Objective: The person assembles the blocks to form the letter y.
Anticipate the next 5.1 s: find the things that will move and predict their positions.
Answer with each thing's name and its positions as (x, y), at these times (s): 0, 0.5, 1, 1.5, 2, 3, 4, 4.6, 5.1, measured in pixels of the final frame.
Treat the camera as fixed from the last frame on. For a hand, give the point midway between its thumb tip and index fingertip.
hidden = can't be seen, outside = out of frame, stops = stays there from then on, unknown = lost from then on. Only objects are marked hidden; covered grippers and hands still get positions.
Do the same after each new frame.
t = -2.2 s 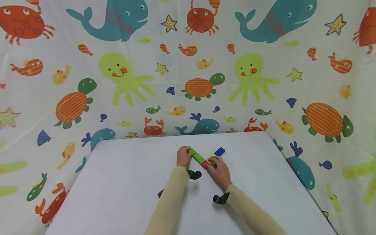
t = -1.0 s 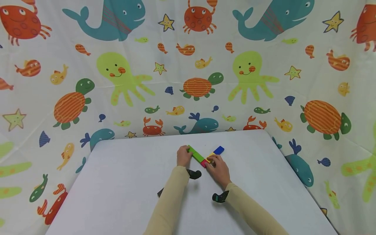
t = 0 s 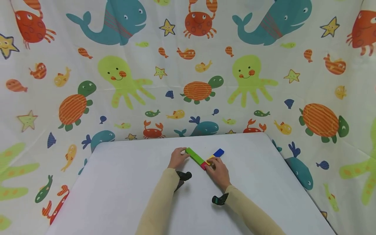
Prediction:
dark brown block: (179, 185) (179, 185) (178, 183) (180, 180) (182, 178) (187, 173) (194, 171) (198, 172) (198, 172)
left hand: (184, 152) (176, 163) (176, 182) (179, 179) (181, 180) (186, 174) (192, 173) (195, 175) (196, 175)

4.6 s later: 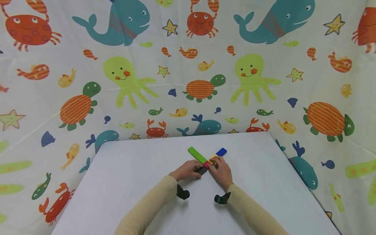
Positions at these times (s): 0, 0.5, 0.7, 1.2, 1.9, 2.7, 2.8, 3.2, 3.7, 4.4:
left hand: (199, 173) (200, 173) (200, 173) (200, 173) (200, 173) (177, 179) (174, 181) (170, 191) (174, 189) (176, 187)

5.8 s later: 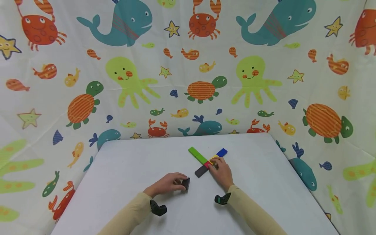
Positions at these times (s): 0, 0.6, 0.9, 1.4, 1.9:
dark brown block: (185, 185) (186, 178) (188, 177) (190, 177) (191, 176)
left hand: (183, 185) (185, 180) (186, 179) stops

